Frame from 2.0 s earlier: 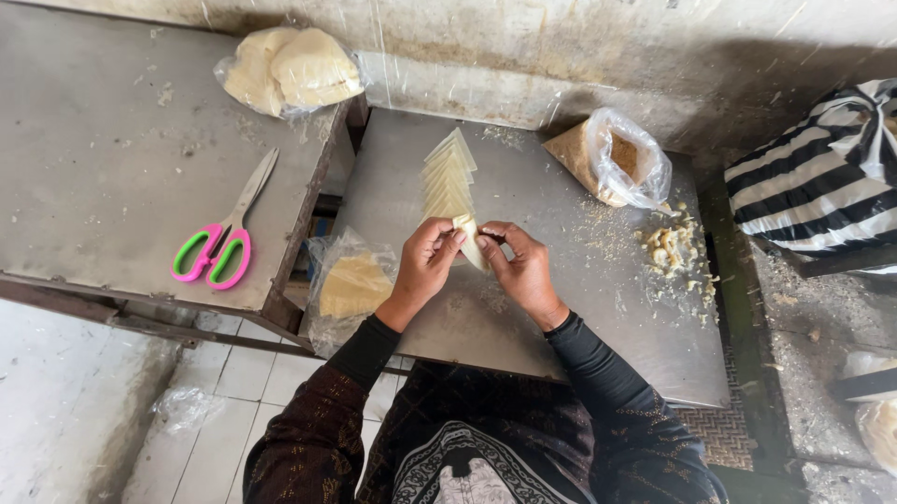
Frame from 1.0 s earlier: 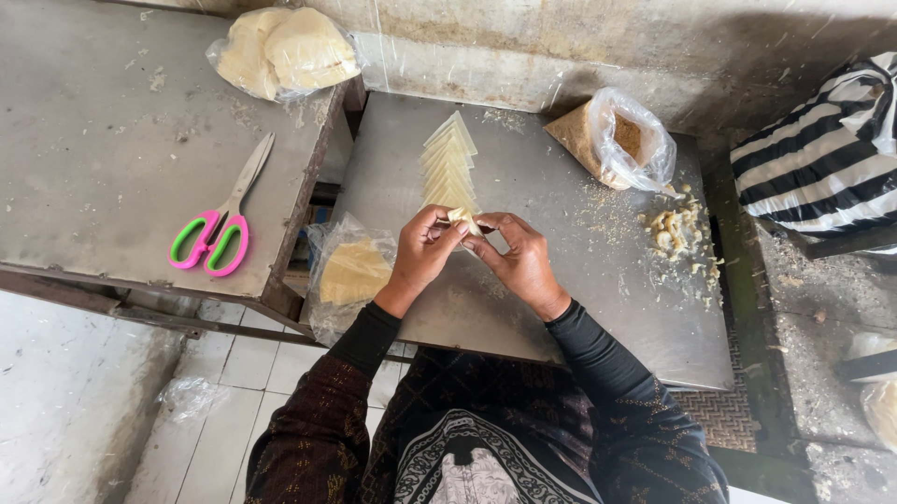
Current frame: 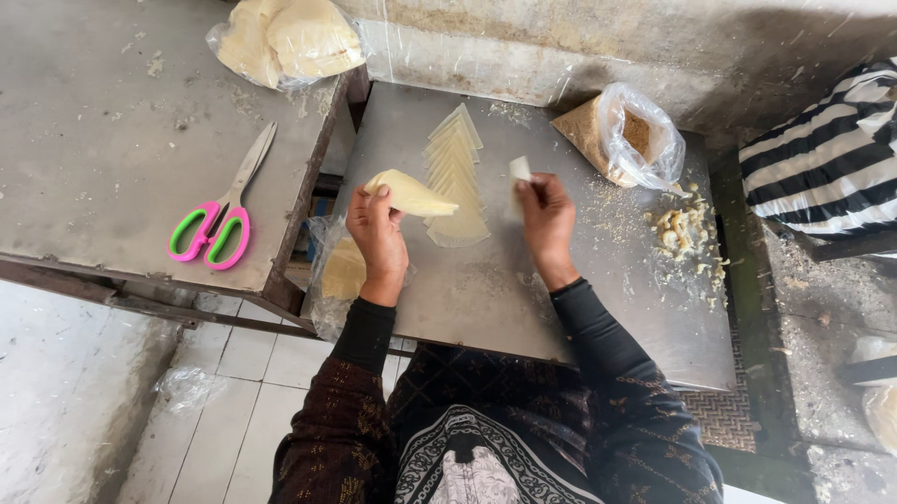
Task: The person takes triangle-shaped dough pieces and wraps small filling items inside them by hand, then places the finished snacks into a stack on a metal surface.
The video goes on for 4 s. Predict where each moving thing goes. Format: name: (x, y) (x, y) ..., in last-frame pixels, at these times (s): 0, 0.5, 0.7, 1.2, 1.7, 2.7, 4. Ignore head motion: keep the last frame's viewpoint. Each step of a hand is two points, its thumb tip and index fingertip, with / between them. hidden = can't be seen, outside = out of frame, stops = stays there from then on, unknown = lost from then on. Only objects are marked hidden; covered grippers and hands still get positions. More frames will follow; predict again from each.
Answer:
stack of triangular dough wrappers: (409, 195) (411, 195) (411, 196) (414, 197) (455, 209) stops
thin triangular dough wrapper: (520, 174) (453, 225) (452, 226) (448, 226) (455, 240) hidden hidden
left hand: (385, 189)/(386, 191) (387, 189)/(386, 190) (388, 188)/(388, 189) (393, 189)/(394, 191) (451, 208)/(450, 203) (464, 219)/(453, 211) (461, 216)/(454, 210)
right hand: (517, 185)/(520, 181) (465, 237)/(460, 230) (460, 240)/(456, 231) (452, 244)/(455, 233) (467, 230)/(474, 211) (478, 227)/(474, 219) (473, 233)/(478, 216)

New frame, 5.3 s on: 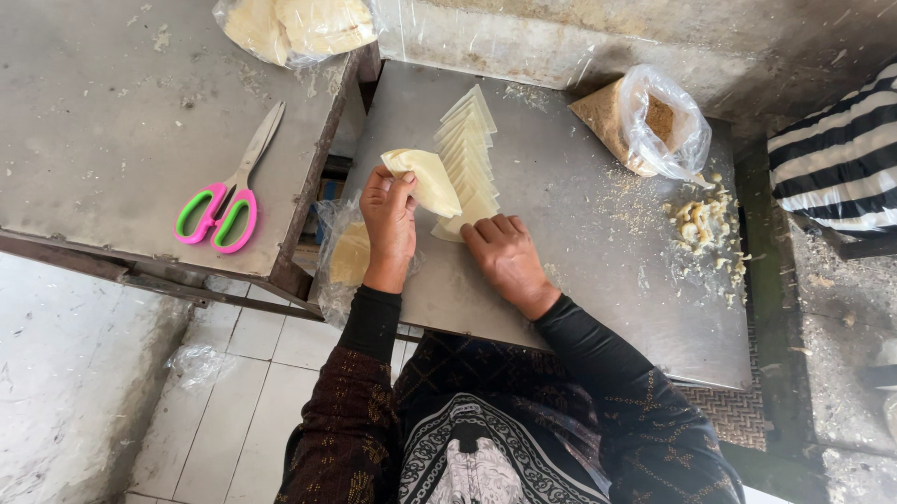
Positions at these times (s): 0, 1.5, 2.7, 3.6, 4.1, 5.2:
stack of triangular dough wrappers: (425, 179) (469, 202) (423, 181) (427, 182) (469, 196) (472, 210)
thin triangular dough wrapper: (460, 221) (469, 239) hidden hidden hidden hidden
thin triangular dough wrapper: hidden (486, 205) (457, 234) (452, 237) (467, 250) (467, 250)
left hand: (409, 175)/(401, 170) (472, 203)/(465, 195) (407, 173)/(403, 170) (415, 174)/(411, 170) (466, 196)/(467, 193) (471, 202)/(468, 199)
right hand: (477, 244)/(468, 230) (485, 213)/(488, 204) (479, 247)/(468, 235) (462, 251)/(464, 237) (473, 227)/(490, 199) (495, 211)/(492, 203)

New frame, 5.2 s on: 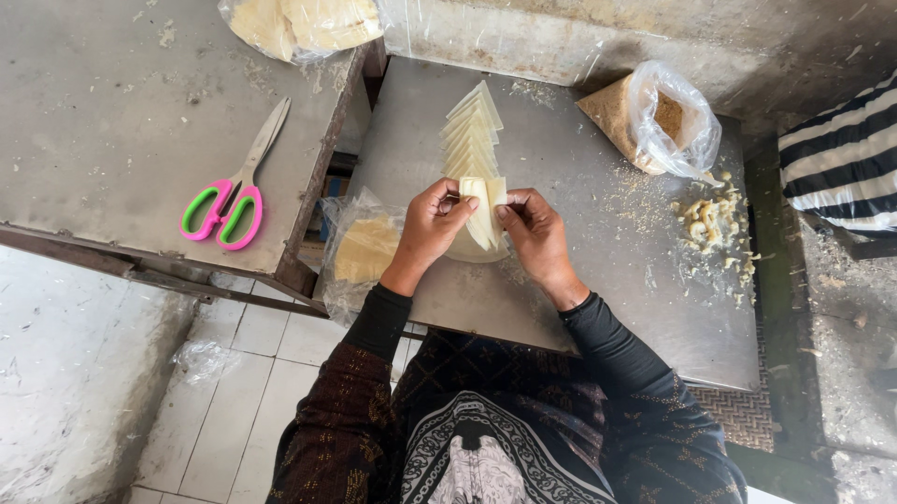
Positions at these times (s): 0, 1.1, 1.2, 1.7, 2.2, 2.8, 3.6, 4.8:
left hand: (476, 201)/(473, 198) (481, 208)/(471, 196) (482, 208)/(471, 197) (478, 210)/(463, 194) stops
right hand: (500, 210)/(497, 202) (494, 220)/(494, 203) (493, 220)/(494, 204) (496, 217)/(496, 205) (493, 220)/(498, 207) (495, 218)/(498, 212) (491, 227)/(494, 219) (499, 219)/(502, 209)

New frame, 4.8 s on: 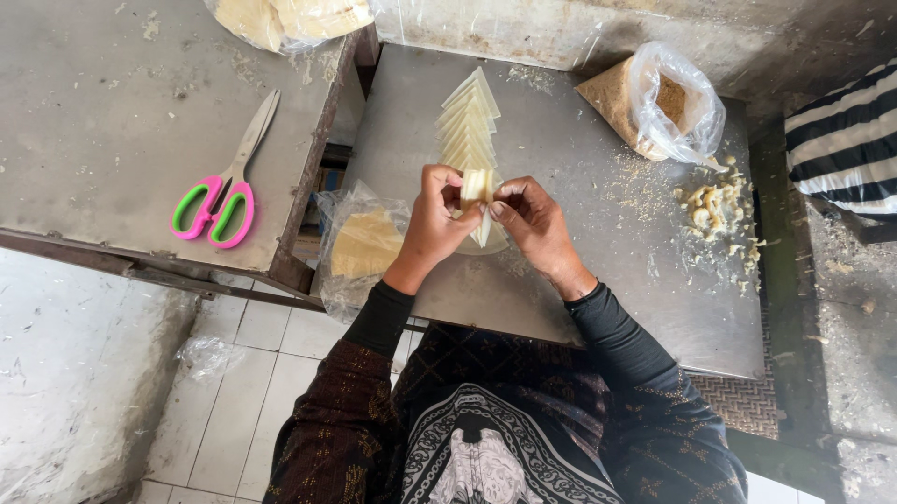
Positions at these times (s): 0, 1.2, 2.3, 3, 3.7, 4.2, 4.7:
stack of triangular dough wrappers: (476, 196) (469, 196) (453, 263) (464, 255) (462, 261) (470, 272) (465, 274)
whitish triangular dough wrapper: hidden (512, 191) (621, 214) (558, 261) stops
left hand: (481, 204)/(456, 182) (466, 195)/(440, 172) (445, 263)/(432, 250) (464, 267)/(451, 243) (462, 270)/(444, 240) (466, 268)/(447, 239) (469, 272)/(447, 246)
right hand: (495, 209)/(499, 199) (531, 182)/(531, 175) (607, 233)/(605, 228) (474, 276)/(478, 249) (469, 286)/(477, 251) (486, 276)/(484, 258) (480, 282)/(481, 262)

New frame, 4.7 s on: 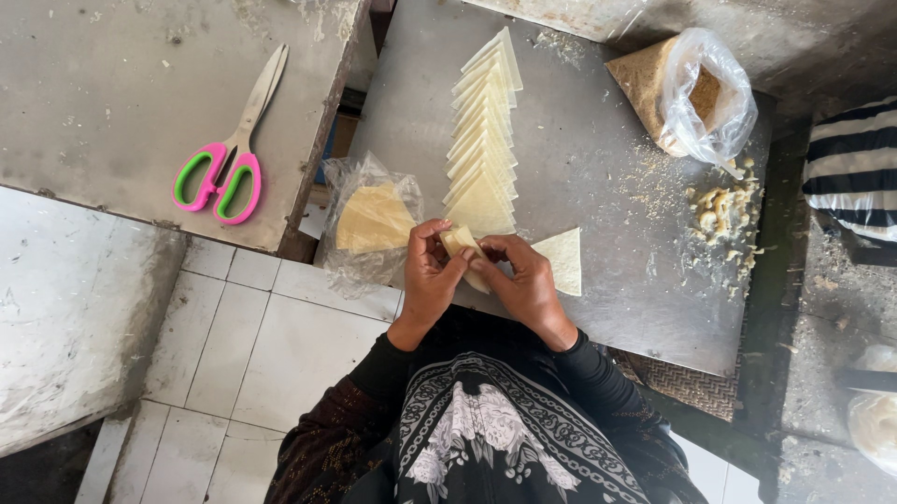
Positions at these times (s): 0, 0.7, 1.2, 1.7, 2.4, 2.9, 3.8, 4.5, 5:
stack of triangular dough wrappers: (464, 255) (452, 253) (449, 252) (459, 251) (461, 258) (454, 257) (456, 258) (472, 273) (484, 301)
thin triangular dough wrapper: hidden (511, 177) (478, 204) (474, 210) (474, 210) hidden hidden hidden hidden
left hand: (468, 253)/(449, 223) (445, 252)/(418, 235) (446, 250)/(418, 234) (450, 252)/(425, 234) (459, 257)/(440, 231) (443, 254)/(422, 234) (444, 255)/(426, 236) (464, 279)/(457, 246) (485, 316)/(472, 284)
right hand: (478, 265)/(482, 244) (509, 198)/(504, 190) (475, 242)/(468, 216) (495, 225)/(481, 203) (488, 243)/(482, 236) (501, 219)/(494, 207) (488, 235)/(478, 218) (486, 289)/(493, 266) (498, 330)/(506, 312)

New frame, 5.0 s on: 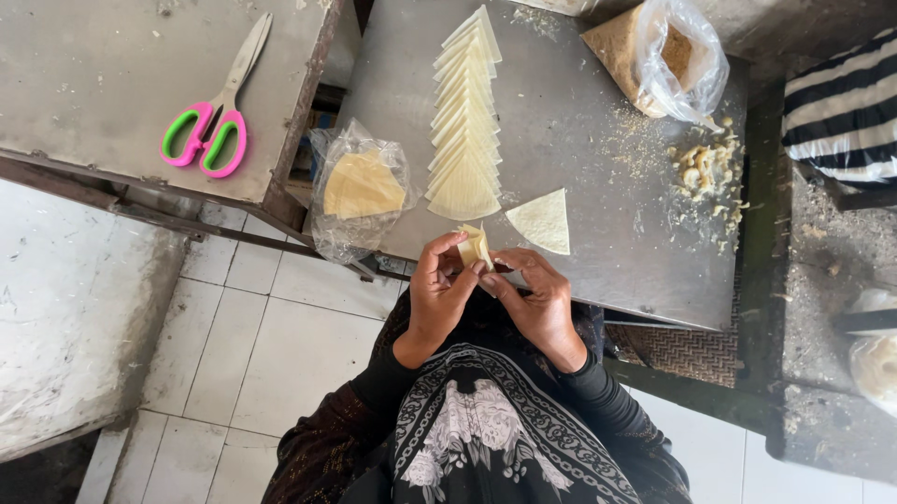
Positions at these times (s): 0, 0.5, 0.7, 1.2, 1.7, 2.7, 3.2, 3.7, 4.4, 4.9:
stack of triangular dough wrappers: (475, 249) (478, 271) (480, 271) (486, 268) (488, 269) (423, 242) (435, 234) (482, 225) (483, 232) (468, 229)
thin triangular dough wrapper: hidden hidden hidden (499, 279) (517, 259) (462, 186) stops
left hand: (478, 267)/(463, 235) (484, 283)/(467, 250) (484, 283)/(470, 248) (489, 278)/(473, 243) (485, 270)/(470, 244) (410, 239)/(389, 220) (425, 233)/(407, 214) (464, 226)/(463, 202) (475, 234)/(464, 213) (468, 234)/(456, 212)
right hand: (489, 275)/(496, 255) (498, 289)/(496, 273) (495, 295)/(497, 276) (504, 284)/(499, 270) (532, 252)/(529, 247) (456, 229)/(448, 204) (471, 208)/(463, 192) (478, 249)/(493, 204) (504, 229)/(499, 219) (494, 234)/(486, 222)

